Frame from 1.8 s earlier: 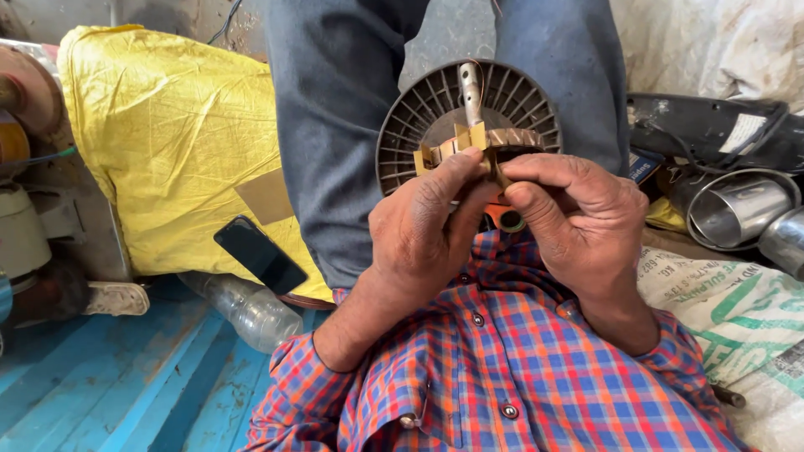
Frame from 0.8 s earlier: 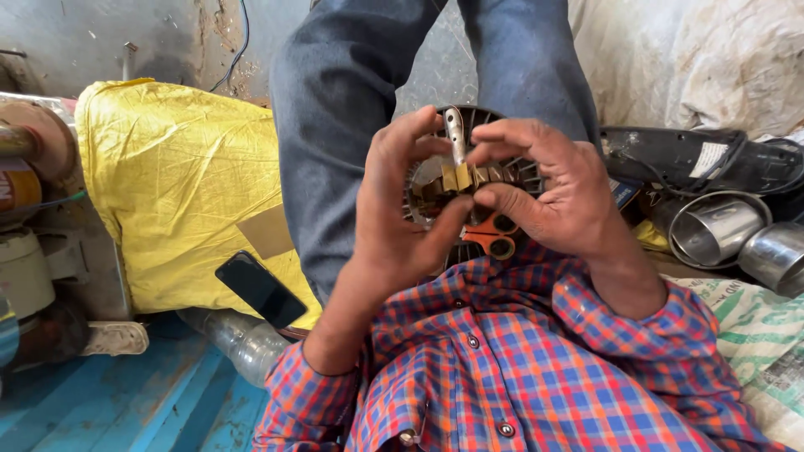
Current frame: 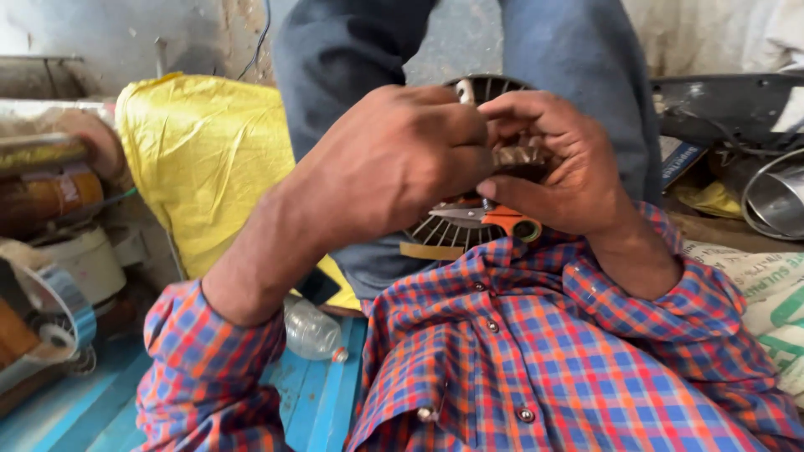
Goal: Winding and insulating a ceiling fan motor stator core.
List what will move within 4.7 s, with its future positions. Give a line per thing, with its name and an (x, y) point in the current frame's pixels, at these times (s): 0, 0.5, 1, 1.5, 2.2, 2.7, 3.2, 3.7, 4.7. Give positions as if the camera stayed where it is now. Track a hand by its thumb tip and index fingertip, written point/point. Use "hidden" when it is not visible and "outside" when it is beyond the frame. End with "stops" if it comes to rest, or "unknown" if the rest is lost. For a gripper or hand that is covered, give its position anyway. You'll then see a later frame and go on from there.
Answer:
fan stator core with steel shaft: (500, 158) (513, 168) (516, 174) (516, 166) (540, 167) (496, 168) (463, 166) (482, 136) (473, 149)
tan insulation paper strip: hidden hidden hidden hidden hidden hidden (472, 161) (495, 127) (465, 147)
tan insulation paper strip: (431, 252) (431, 252) (431, 252) (431, 252) (431, 252) (431, 252) (431, 252) (431, 252) (517, 211)
left hand: (474, 195)/(483, 166) (485, 196)/(482, 178) (488, 208)/(475, 184) (479, 201)/(472, 183) (487, 215)/(473, 199) (474, 182)/(504, 141) (470, 194)/(447, 146) (449, 197)/(433, 174) (496, 243)/(493, 225)
right hand: (481, 189)/(483, 118) (489, 196)/(493, 129) (484, 199)/(493, 129) (484, 193)/(494, 121) (496, 190)/(508, 131) (491, 186)/(505, 125) (491, 183)/(488, 155) (528, 151)/(536, 124) (549, 213)/(545, 193)

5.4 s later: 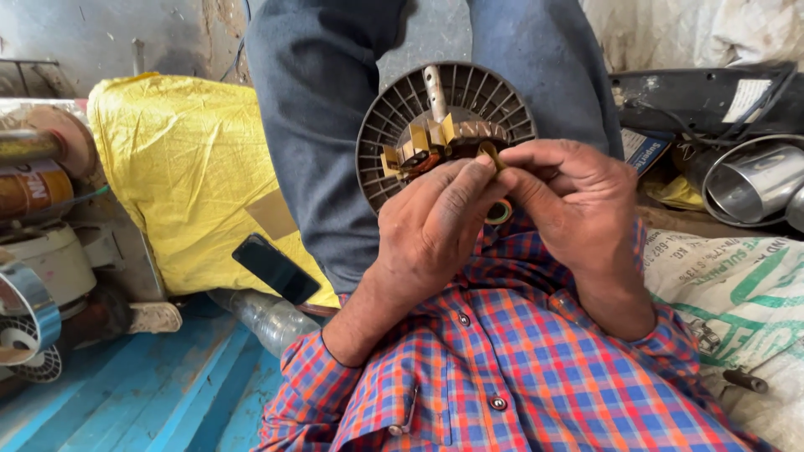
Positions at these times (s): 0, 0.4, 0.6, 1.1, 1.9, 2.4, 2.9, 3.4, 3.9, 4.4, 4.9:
fan stator core with steel shaft: (446, 138) (446, 138) (446, 138) (446, 138) (454, 155) (467, 144) (479, 155) (478, 151) (476, 146) (482, 138) (482, 146)
tan insulation paper strip: (435, 133) (435, 133) (435, 133) (435, 133) (417, 164) hidden hidden hidden hidden hidden hidden
tan insulation paper strip: (491, 157) (507, 159) (507, 161) (515, 138) (482, 148) (485, 131) (486, 135) (487, 138) (488, 142) (487, 134) (496, 126)
left hand: (502, 187)/(489, 157) (508, 188)/(493, 143) (489, 188)/(491, 140) (488, 171)/(489, 108) (460, 179)/(405, 70) (440, 163)/(447, 103) (485, 148)/(472, 135) (503, 166)/(472, 172) (466, 180)/(473, 103) (471, 160)/(460, 107) (470, 181)/(458, 133)
right hand: (509, 171)/(510, 150) (520, 163)/(524, 140) (523, 170)/(538, 138) (514, 149)/(536, 116) (481, 170)/(487, 123) (478, 171)/(492, 83) (483, 166)/(494, 85) (487, 154)/(502, 107) (485, 174)/(504, 111) (485, 162)/(494, 131) (496, 156)/(500, 121)

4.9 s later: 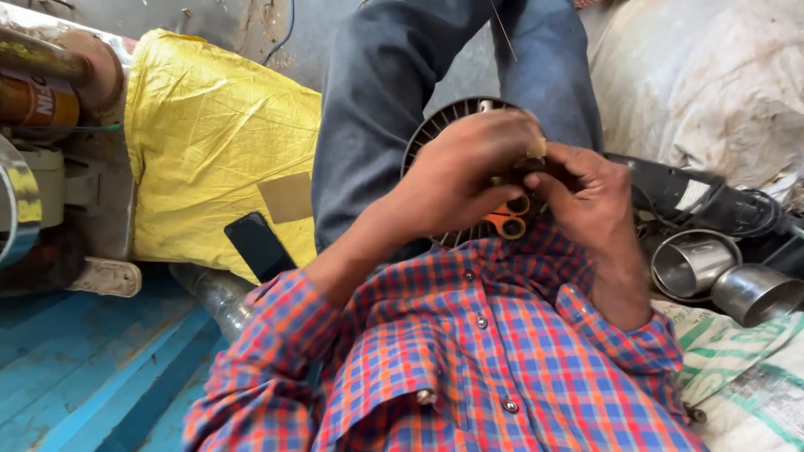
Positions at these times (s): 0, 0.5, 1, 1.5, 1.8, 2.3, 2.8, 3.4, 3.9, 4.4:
fan stator core with steel shaft: (513, 166) (491, 146) (509, 149) (503, 141) (491, 139) (500, 148) (496, 153) (484, 145) (510, 141) (499, 135)
tan insulation paper strip: (535, 147) (540, 142) (536, 140) (532, 137) (538, 134) (543, 141) (546, 144) (527, 133) (535, 131) (538, 129)
thin copper wire: (505, 33) (505, 33) (505, 33) (505, 33) (483, 119) (491, 137) (483, 91) (517, 201) (563, 145) (521, 97)
left hand: (513, 182)/(522, 134) (480, 175)/(475, 96) (502, 160)/(508, 138) (489, 156)/(488, 125) (455, 177)/(459, 154) (484, 169)/(473, 156) (474, 108)/(460, 107) (479, 107)/(480, 85) (491, 185)/(506, 168) (482, 104)/(481, 87)
right hand: (530, 171)/(538, 145) (521, 172)/(529, 147) (523, 158)/(532, 143) (571, 109)/(542, 99) (483, 106)/(453, 112) (497, 128)/(486, 127) (468, 76)/(481, 63) (545, 207)/(526, 197) (575, 137)/(574, 121) (543, 86)/(551, 71)

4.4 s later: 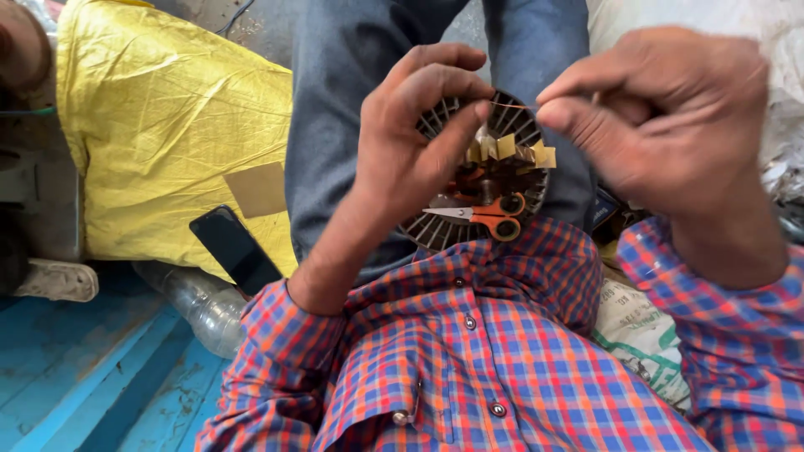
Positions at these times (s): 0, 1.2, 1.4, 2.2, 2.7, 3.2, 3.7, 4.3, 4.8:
fan stator core with steel shaft: (496, 153) (499, 173) (505, 170) (506, 167) (517, 162) (517, 162) (488, 180) (499, 168) (481, 183)
thin copper wire: (518, 107) (499, 149) (503, 143) (515, 86) (510, 121) (506, 180) (504, 238) (519, 215) hidden
left hand: (479, 119)/(478, 101) (480, 187)/(478, 106) (488, 190)/(484, 95) (510, 87)/(495, 90) (511, 165)/(506, 149) (494, 233)/(510, 216) (500, 141)/(502, 127) (510, 130)/(510, 115) (517, 127)/(500, 111)
right hand: (550, 110)/(560, 94) (539, 169)/(488, 136) (536, 165)/(486, 134) (522, 90)/(524, 87) (529, 100)/(534, 91) (511, 191)/(512, 185) (533, 265)/(522, 254) (551, 259)/(534, 244) (569, 163)/(558, 153)

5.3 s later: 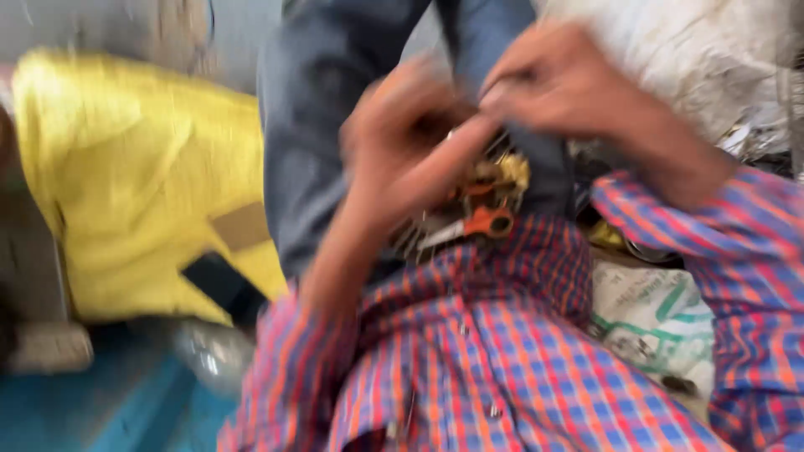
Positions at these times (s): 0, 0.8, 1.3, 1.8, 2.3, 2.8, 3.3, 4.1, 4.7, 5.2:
fan stator core with steel shaft: (490, 176) (480, 164) (467, 186) (481, 177) (481, 177) (481, 177) (469, 177) stops
thin copper wire: hidden hidden hidden (469, 120) (469, 145) (481, 183) (494, 226) hidden hidden hidden
left hand: (492, 143)/(471, 130) (484, 128)/(487, 114) (498, 126)/(483, 114) (471, 173)/(462, 167) (492, 239)/(491, 220) (482, 199)/(483, 180) (491, 140)/(482, 126) (482, 219)/(492, 204) (496, 171)/(496, 149) (487, 134)/(478, 116)
right hand: (500, 106)/(501, 100) (530, 226)/(545, 216) (535, 114)/(545, 105) (488, 97)/(484, 84) (495, 144)/(489, 139) (520, 234)/(510, 229) (540, 249)/(523, 232) (512, 206)/(507, 200) (520, 249)/(516, 237) (548, 238)/(535, 232)

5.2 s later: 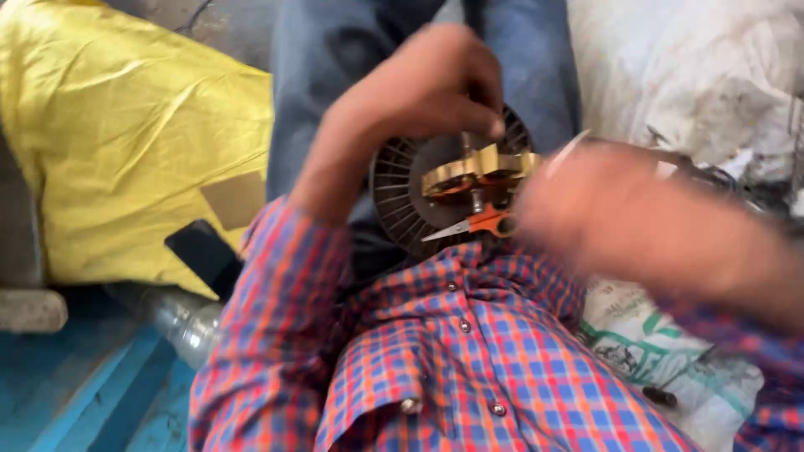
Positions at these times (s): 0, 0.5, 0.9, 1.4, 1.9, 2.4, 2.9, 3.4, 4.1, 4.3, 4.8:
fan stator core with steel shaft: (477, 172) (478, 182) (478, 182) (478, 182) (477, 169) (502, 172) stops
thin copper wire: hidden hidden (471, 154) hidden hidden hidden (472, 118) (471, 117) (469, 116) (469, 116) hidden
left hand: (497, 129)/(489, 110) (492, 128)/(487, 110) (490, 237)/(489, 230) (503, 174)/(508, 156) (485, 133)/(481, 121) (519, 116)/(495, 101) (479, 208)/(477, 199) (490, 157)/(490, 144) (481, 173)/(482, 160) (474, 209)/(469, 205) (481, 215)/(487, 201)
right hand: (561, 240)/(548, 233) (525, 103)/(530, 100) (493, 146)/(491, 138) (529, 267)/(530, 253) (538, 214)/(531, 205) (543, 94)/(542, 82) (493, 115)/(488, 102) (524, 275)/(531, 269) (514, 267)/(505, 257) (484, 112)/(479, 99) (527, 265)/(513, 251)

